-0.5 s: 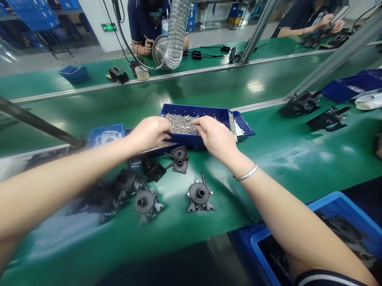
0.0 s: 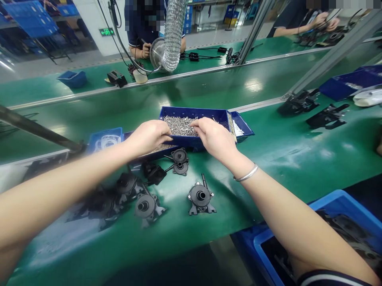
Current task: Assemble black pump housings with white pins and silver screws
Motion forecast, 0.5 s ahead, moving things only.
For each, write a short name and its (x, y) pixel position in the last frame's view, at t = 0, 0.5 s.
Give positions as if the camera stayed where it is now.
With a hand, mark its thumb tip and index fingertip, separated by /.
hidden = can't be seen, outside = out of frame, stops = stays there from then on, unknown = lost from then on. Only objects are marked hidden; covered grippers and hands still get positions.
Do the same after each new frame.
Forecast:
left hand: (172, 139)/(169, 139) (173, 175)/(178, 148)
right hand: (196, 129)/(190, 126) (226, 139)/(221, 138)

